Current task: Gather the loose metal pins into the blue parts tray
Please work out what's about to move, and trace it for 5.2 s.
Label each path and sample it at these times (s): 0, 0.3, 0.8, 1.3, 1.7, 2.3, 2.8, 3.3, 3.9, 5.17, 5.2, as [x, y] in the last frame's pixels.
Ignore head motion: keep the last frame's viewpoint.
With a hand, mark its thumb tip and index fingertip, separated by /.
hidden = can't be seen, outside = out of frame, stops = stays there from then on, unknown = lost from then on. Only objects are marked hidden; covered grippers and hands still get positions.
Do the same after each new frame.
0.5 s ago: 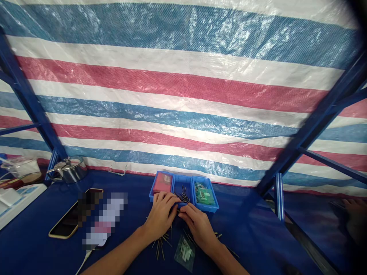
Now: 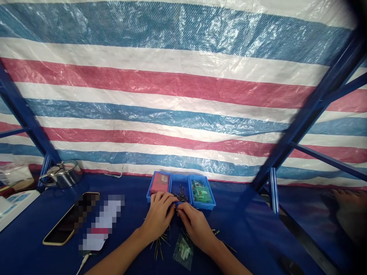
right hand: [181, 211]/[177, 214] [179, 214]/[180, 217] [179, 212]/[182, 218] [181, 209]/[180, 217] [178, 213]/[181, 218] [180, 212]/[181, 220] [181, 211]/[181, 220] [180, 212]/[181, 221] stops

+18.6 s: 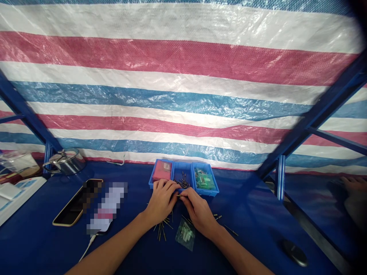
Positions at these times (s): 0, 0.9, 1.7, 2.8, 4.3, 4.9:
thin metal pin: [179, 196] [182, 193] [182, 194] [183, 193] [183, 188] [181, 184]
right hand: [183, 197]/[180, 199] [186, 193]/[183, 194] [185, 193]/[187, 198] [185, 192]/[187, 195] [190, 188]/[183, 188] [188, 190]/[180, 185]

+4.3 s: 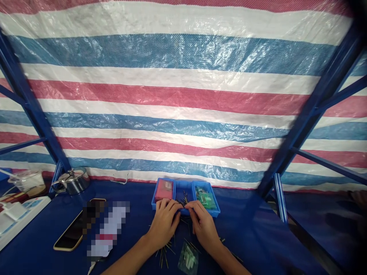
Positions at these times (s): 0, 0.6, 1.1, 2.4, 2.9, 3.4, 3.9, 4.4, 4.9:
thin metal pin: [184, 207] [182, 203] hidden hidden [183, 215] [182, 217] [182, 213] [182, 215] [182, 219]
right hand: [191, 207]/[184, 208] [189, 209]/[181, 204] [182, 220]/[183, 227] [186, 228]/[184, 229] [185, 217]/[187, 221] [184, 216]/[185, 221] [188, 214]/[180, 213] [187, 214]/[183, 217] [185, 217]/[186, 222]

